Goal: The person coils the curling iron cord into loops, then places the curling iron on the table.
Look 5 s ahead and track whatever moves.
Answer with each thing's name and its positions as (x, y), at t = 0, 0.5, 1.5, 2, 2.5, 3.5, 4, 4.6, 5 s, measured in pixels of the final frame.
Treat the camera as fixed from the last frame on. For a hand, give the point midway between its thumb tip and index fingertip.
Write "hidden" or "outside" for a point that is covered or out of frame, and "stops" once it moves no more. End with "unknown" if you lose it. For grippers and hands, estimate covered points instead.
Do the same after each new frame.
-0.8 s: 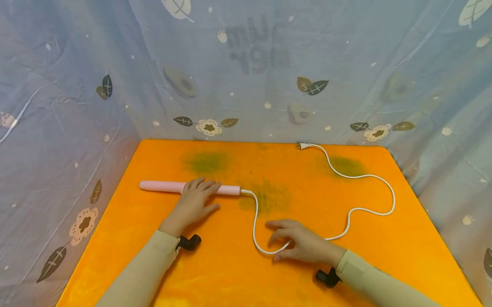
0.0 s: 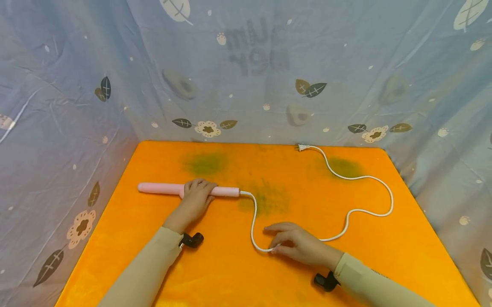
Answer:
pink curling iron with white cord: (189, 190) (190, 190) (209, 202) (212, 201) (212, 195) (209, 183) (208, 190) (212, 197) (212, 196)
left hand: (218, 191) (219, 191) (235, 207) (237, 207) (236, 197) (237, 181) (238, 193) (237, 203) (236, 202)
right hand: (274, 253) (273, 242) (258, 205) (261, 192) (261, 190) (260, 208) (259, 196) (262, 183) (261, 184)

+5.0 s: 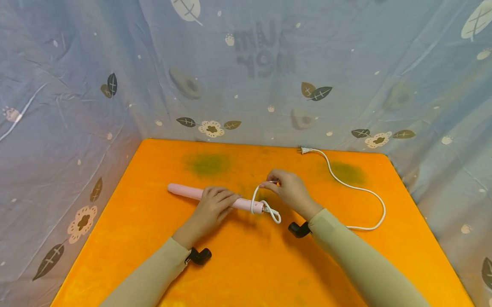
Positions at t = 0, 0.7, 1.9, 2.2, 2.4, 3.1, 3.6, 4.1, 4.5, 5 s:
pink curling iron with white cord: (216, 198) (214, 188) (213, 185) (214, 189) (216, 193) (220, 202) (220, 202) (218, 198) (217, 194) (214, 186)
left hand: (240, 204) (238, 188) (239, 183) (241, 190) (244, 195) (246, 208) (244, 206) (240, 201) (240, 196) (236, 185)
right hand: (265, 187) (261, 197) (261, 211) (260, 203) (261, 200) (271, 185) (271, 182) (269, 189) (269, 202) (262, 209)

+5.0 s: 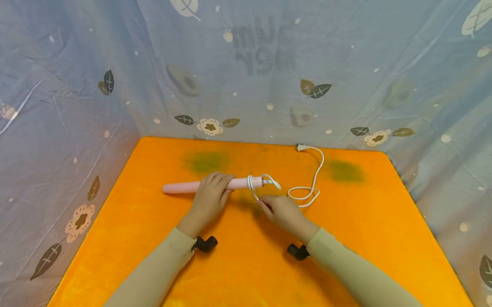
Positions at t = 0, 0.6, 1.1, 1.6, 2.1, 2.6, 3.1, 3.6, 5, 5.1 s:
pink curling iron with white cord: (212, 185) (211, 183) (214, 193) (219, 199) (221, 199) (219, 193) (213, 186) (211, 184) (215, 197) (216, 199)
left hand: (235, 184) (235, 180) (240, 193) (241, 203) (242, 203) (240, 194) (234, 184) (235, 179) (239, 198) (241, 200)
right hand: (261, 208) (259, 217) (263, 199) (272, 185) (267, 190) (264, 201) (255, 212) (256, 208) (273, 181) (275, 179)

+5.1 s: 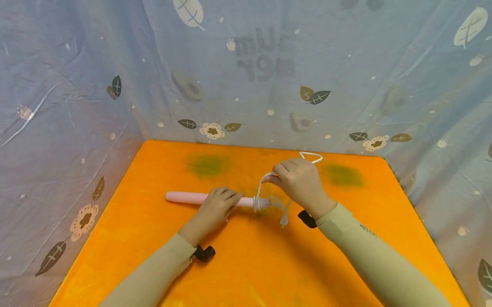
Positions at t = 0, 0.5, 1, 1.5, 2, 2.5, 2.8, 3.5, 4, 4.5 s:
pink curling iron with white cord: (218, 200) (224, 204) (227, 206) (226, 205) (216, 192) (201, 185) (192, 178) (203, 188) (203, 188) (197, 183)
left hand: (242, 202) (246, 209) (248, 210) (247, 209) (238, 187) (222, 173) (210, 162) (228, 179) (226, 177) (221, 168)
right hand: (275, 181) (274, 179) (268, 177) (275, 176) (263, 193) (293, 186) (325, 187) (260, 180) (252, 185) (283, 179)

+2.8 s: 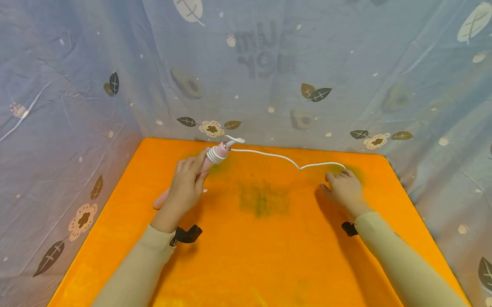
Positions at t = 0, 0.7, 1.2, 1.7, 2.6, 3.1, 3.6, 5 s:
pink curling iron with white cord: (191, 177) (203, 188) (203, 187) (197, 182) (197, 182) (203, 190) (211, 202) (218, 206)
left hand: (210, 161) (228, 178) (226, 176) (221, 167) (220, 171) (228, 185) (238, 204) (239, 211)
right hand: (325, 186) (261, 178) (253, 184) (284, 178) (258, 228) (252, 232) (255, 202) (276, 189)

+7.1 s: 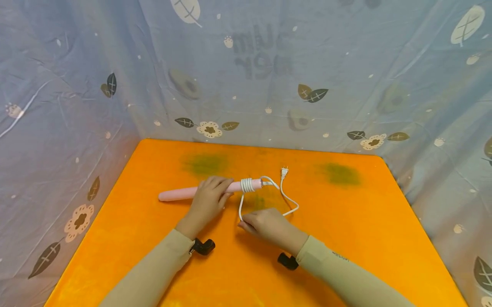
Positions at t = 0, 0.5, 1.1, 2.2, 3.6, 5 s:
pink curling iron with white cord: (210, 190) (211, 197) (217, 209) (217, 209) (213, 194) (220, 212)
left hand: (234, 188) (235, 197) (241, 213) (238, 213) (234, 192) (244, 219)
right hand: (248, 228) (250, 214) (258, 197) (260, 200) (250, 214) (266, 187)

